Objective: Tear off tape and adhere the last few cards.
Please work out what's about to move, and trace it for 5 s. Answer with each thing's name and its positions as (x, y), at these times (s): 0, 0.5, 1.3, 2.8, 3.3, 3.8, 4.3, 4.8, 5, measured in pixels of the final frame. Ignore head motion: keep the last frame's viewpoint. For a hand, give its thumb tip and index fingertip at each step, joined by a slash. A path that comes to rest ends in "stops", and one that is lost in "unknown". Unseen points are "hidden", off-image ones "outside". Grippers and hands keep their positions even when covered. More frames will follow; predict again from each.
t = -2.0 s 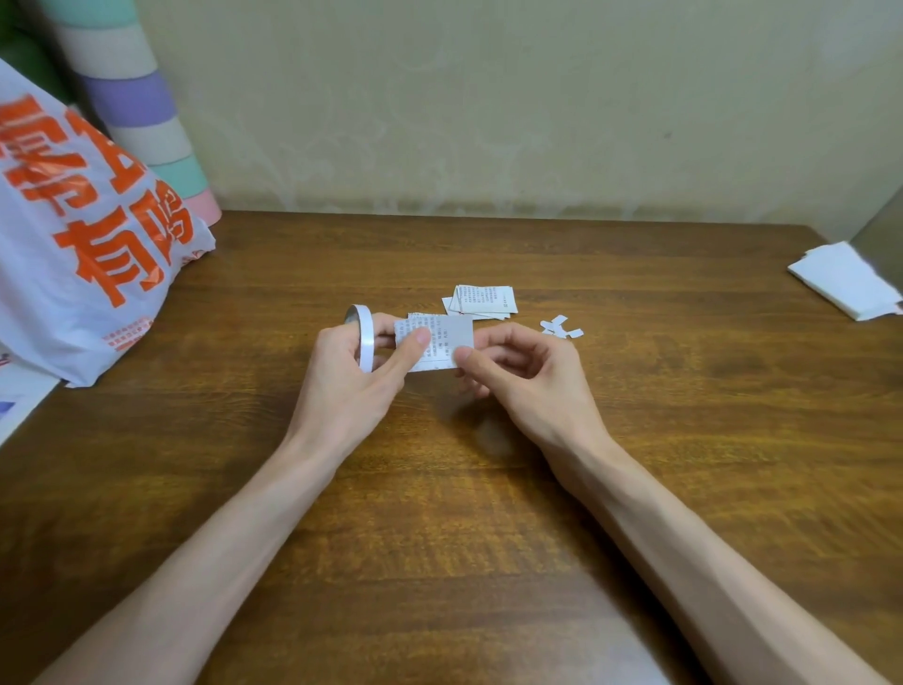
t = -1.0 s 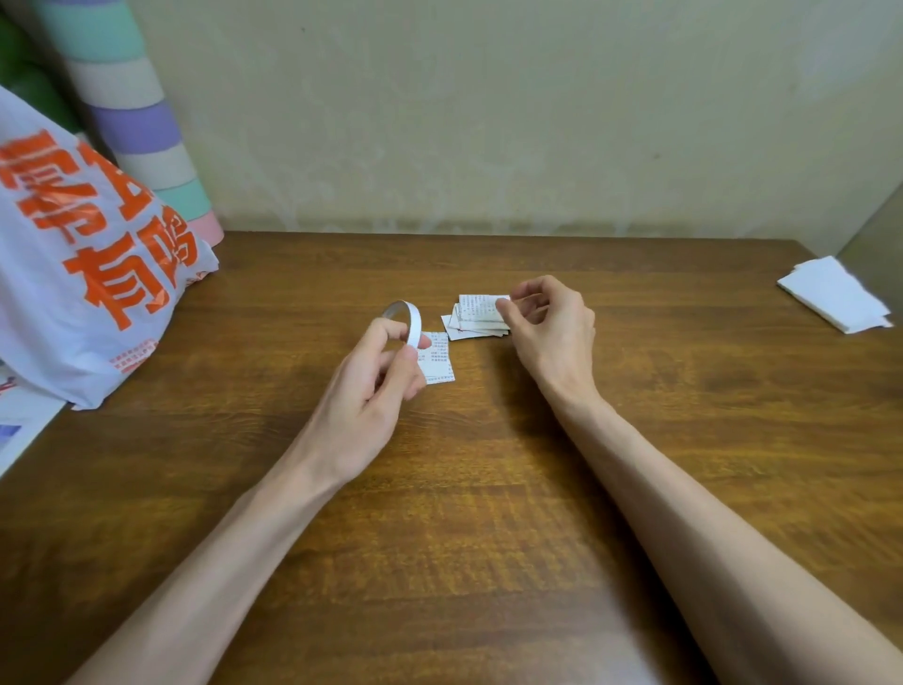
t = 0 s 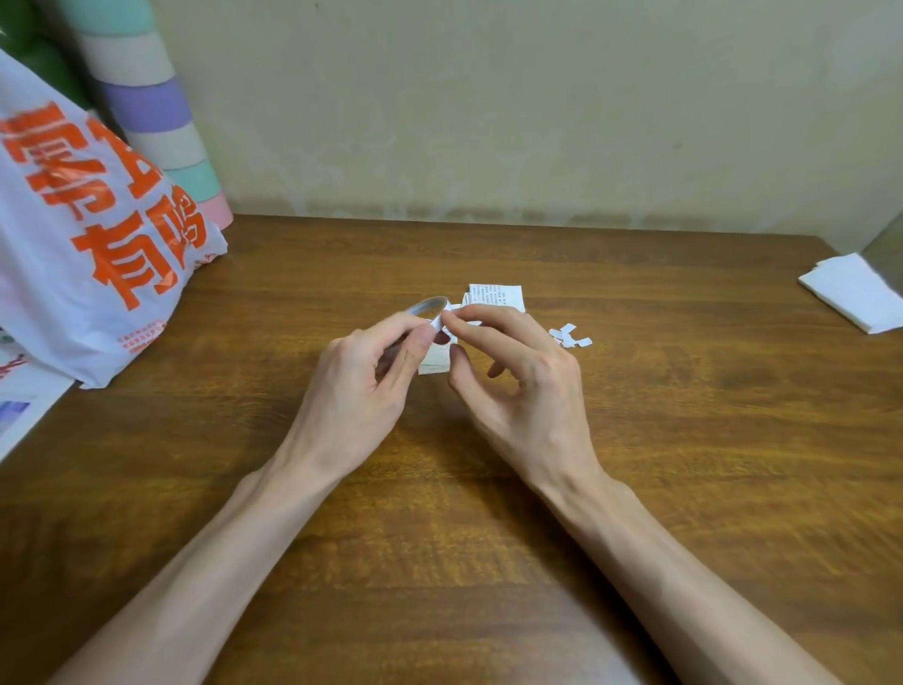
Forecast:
white double-sided tape roll: (423, 322) (415, 316) (412, 340) (439, 326) (420, 356) (387, 335) (373, 330) (386, 336) (396, 339)
small piece of white tape: hidden hidden hidden hidden (464, 316) (458, 337) (434, 333) (446, 339) (454, 342)
left hand: (426, 326)/(446, 339) (435, 339)/(451, 333) (422, 339)/(435, 362) (451, 343)/(466, 364) (452, 350)/(469, 372) (453, 332)/(452, 329) (432, 333)/(425, 342) (437, 332)/(435, 344) (445, 339)/(445, 350)
right hand: (466, 345)/(451, 320) (470, 349)/(453, 305) (458, 358)/(448, 321) (471, 331)/(476, 305) (469, 350)/(463, 324) (467, 363)/(455, 339) (457, 375)/(444, 318) (467, 342)/(473, 348) (461, 349)/(471, 357)

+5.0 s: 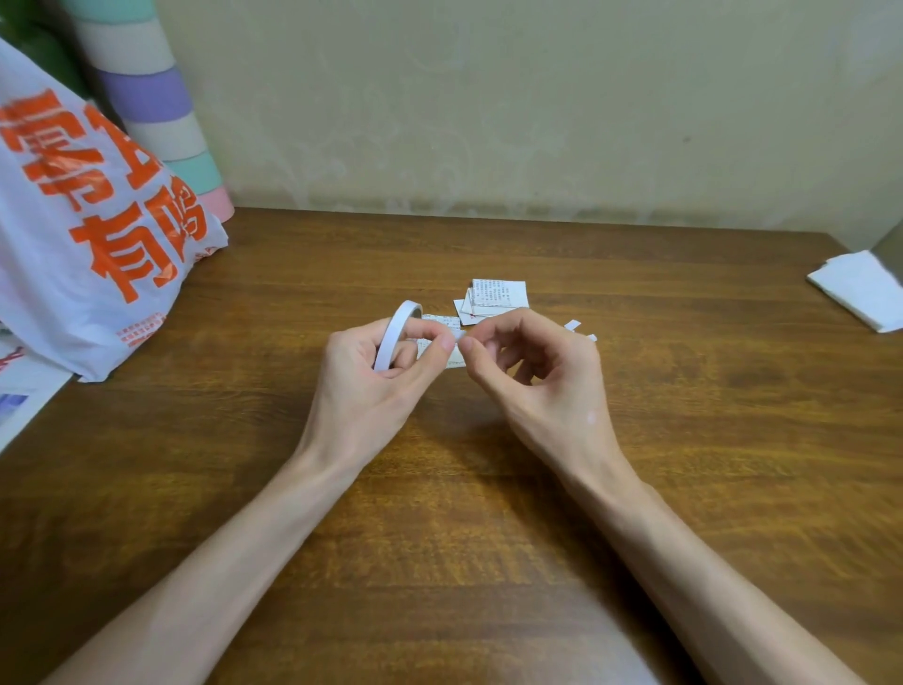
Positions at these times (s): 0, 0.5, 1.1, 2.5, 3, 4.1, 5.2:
white double-sided tape roll: (398, 335) (406, 342) (404, 345) (408, 348) (394, 338) (408, 349) (409, 352)
left hand: (448, 335)/(448, 346) (446, 350)/(462, 342) (442, 349)/(461, 344) (446, 351)/(465, 344) (452, 341)/(450, 347) (438, 357)/(462, 355) (438, 357)/(468, 351)

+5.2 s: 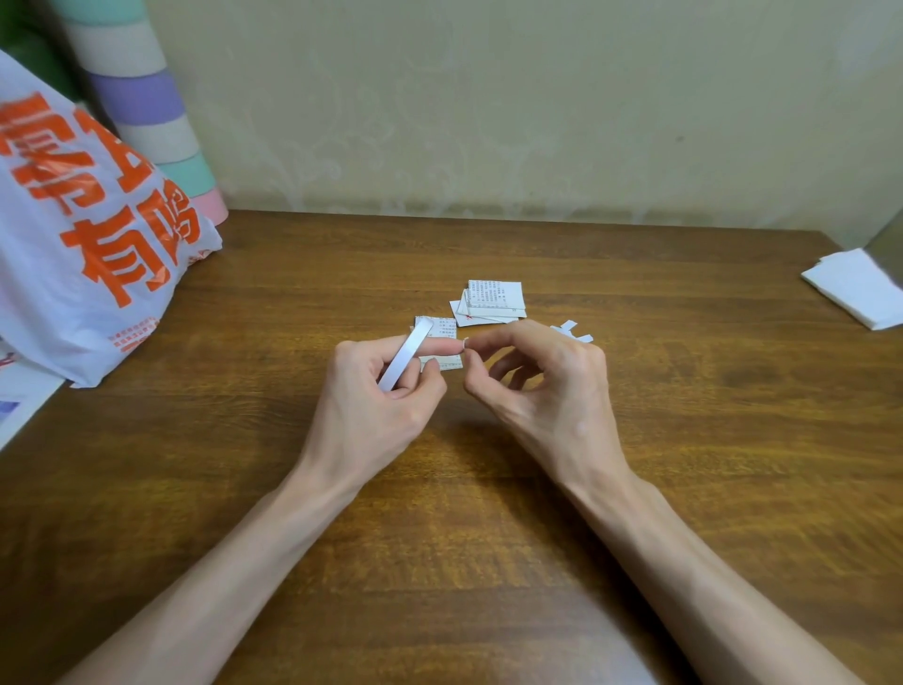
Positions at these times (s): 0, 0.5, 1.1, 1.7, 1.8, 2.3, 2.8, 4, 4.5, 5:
white double-sided tape roll: (405, 354) (403, 350) (390, 343) (388, 344) (387, 344) (370, 334) (357, 327) (339, 320) (369, 331) (396, 341)
white card with printed text: (439, 339) (439, 339) (439, 339) (439, 339) (439, 339) (438, 344) (429, 347) (408, 315) (489, 384) (479, 408)
small piece of white tape: (464, 342) (469, 341) (497, 330) (559, 329) (553, 338) hidden hidden hidden hidden hidden
left hand: (434, 359)/(464, 353) (434, 355)/(464, 345) (425, 351)/(450, 334) (421, 352)/(447, 337) (420, 351)/(445, 336) (403, 338)/(427, 322) (391, 333)/(411, 313) (378, 314)/(387, 286) (412, 323)/(424, 310) (437, 340)/(450, 340)
right hand: (473, 356)/(474, 355) (476, 353)/(481, 358) (511, 341)/(510, 347) (556, 327)/(575, 333) (565, 329)/(574, 327) (455, 344)/(453, 327) (428, 344)/(435, 335) (410, 316)/(414, 298) (494, 364)/(497, 378) (472, 368)/(470, 327)

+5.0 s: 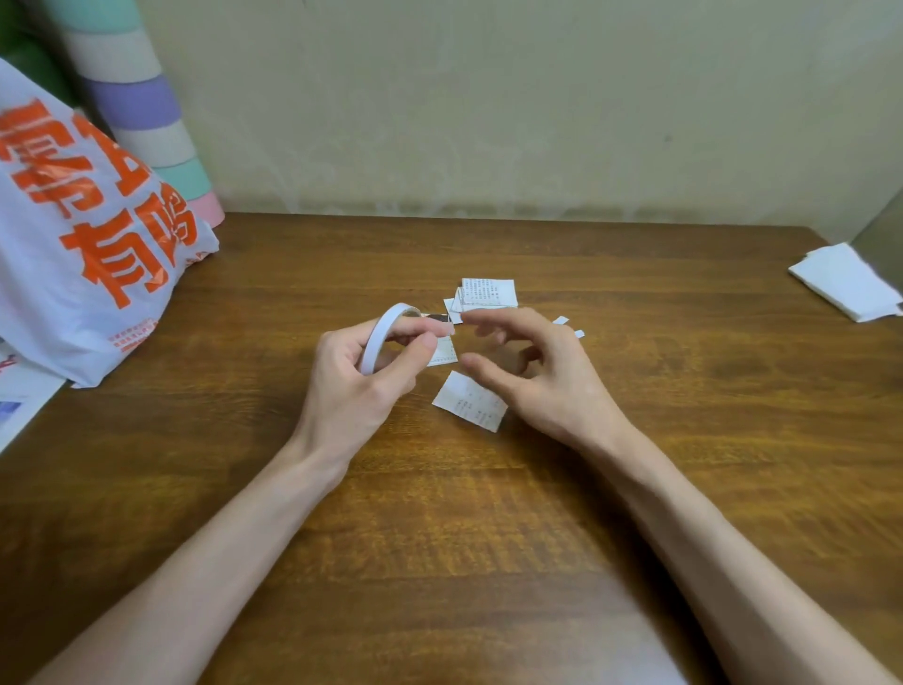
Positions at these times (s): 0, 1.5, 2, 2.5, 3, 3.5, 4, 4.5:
white double-sided tape roll: (389, 338) (400, 347) (397, 351) (411, 366) (397, 362) stops
left hand: (430, 336)/(442, 335) (438, 347)/(462, 334) (443, 365)/(446, 342) (463, 405)/(443, 390) (442, 399)/(443, 366) (445, 406)/(445, 376) (445, 411)/(444, 387) (444, 410)/(443, 388)
right hand: (465, 363)/(462, 323) (483, 337)/(481, 344) (490, 330)/(492, 337) (493, 327)/(487, 344) (489, 326)/(466, 379) (465, 352)/(447, 399) (469, 356)/(453, 402) (485, 353)/(467, 397)

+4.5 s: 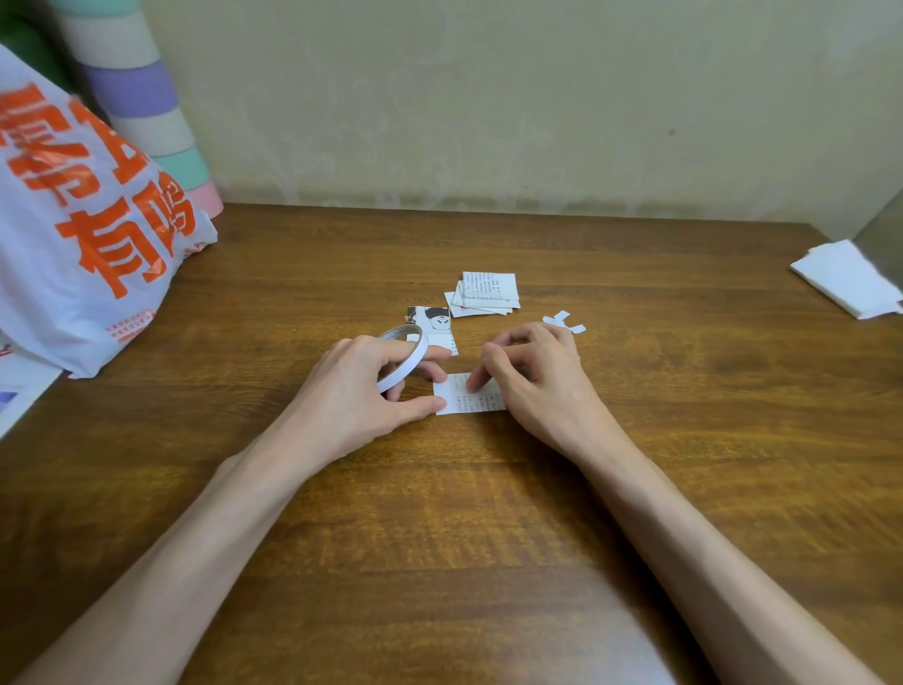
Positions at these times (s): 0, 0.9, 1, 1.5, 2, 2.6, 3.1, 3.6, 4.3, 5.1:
white double-sided tape roll: (399, 357) (414, 373) (414, 373) (421, 379) (421, 375) (406, 359) (393, 355) (380, 352) (333, 326) (331, 331)
card with black-and-white cartoon: (433, 328) (433, 328) (433, 328) (433, 328) (433, 328) (433, 328) (433, 328) (433, 328) (415, 326) (401, 324)
left hand: (445, 403)/(444, 382) (455, 402)/(469, 387) (456, 402)/(470, 386) (462, 398)/(452, 402) (458, 398)/(470, 386) (457, 400)/(451, 372) (455, 398)/(451, 374) (432, 376)/(429, 372) (394, 330)/(392, 321) (395, 337)/(395, 324)
right hand: (486, 346)/(468, 390) (496, 347)/(473, 390) (495, 348)/(472, 389) (500, 352)/(479, 387) (464, 374)/(472, 354) (466, 358)/(475, 339) (475, 343)/(477, 335) (433, 324)/(434, 301) (444, 337)/(441, 321) (408, 328)/(415, 314)

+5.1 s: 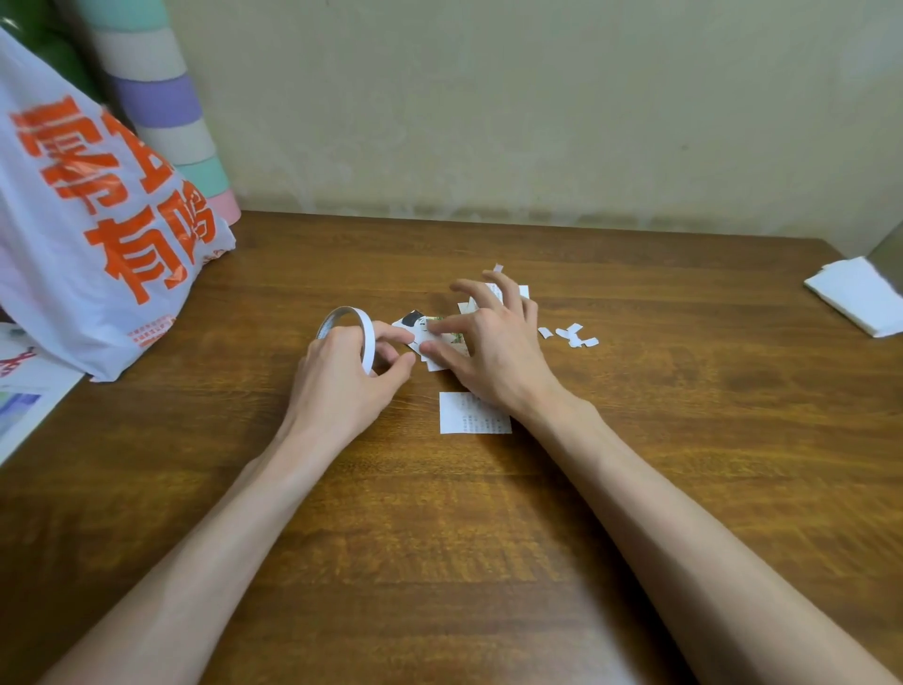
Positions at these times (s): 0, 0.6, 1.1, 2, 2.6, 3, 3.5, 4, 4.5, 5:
white double-sided tape roll: (347, 340) (355, 329) (385, 344) (370, 357) stops
card with black-and-white cartoon: (416, 335) (434, 351) (473, 365) (483, 397) (476, 411) (476, 413) stops
left hand: (410, 347)/(411, 334) (422, 332)/(411, 320) (449, 349)/(443, 353) (444, 418)/(446, 368) (434, 423)/(449, 380) (438, 422)/(448, 391) (444, 420)/(445, 392) (443, 418)/(446, 395) (441, 417)/(448, 395) (456, 406)/(448, 398)
right hand: (422, 339)/(429, 324) (448, 352)/(445, 334) (488, 348)/(484, 357) (497, 372)/(493, 377) (488, 385)/(486, 391) (487, 388)/(484, 394) stops

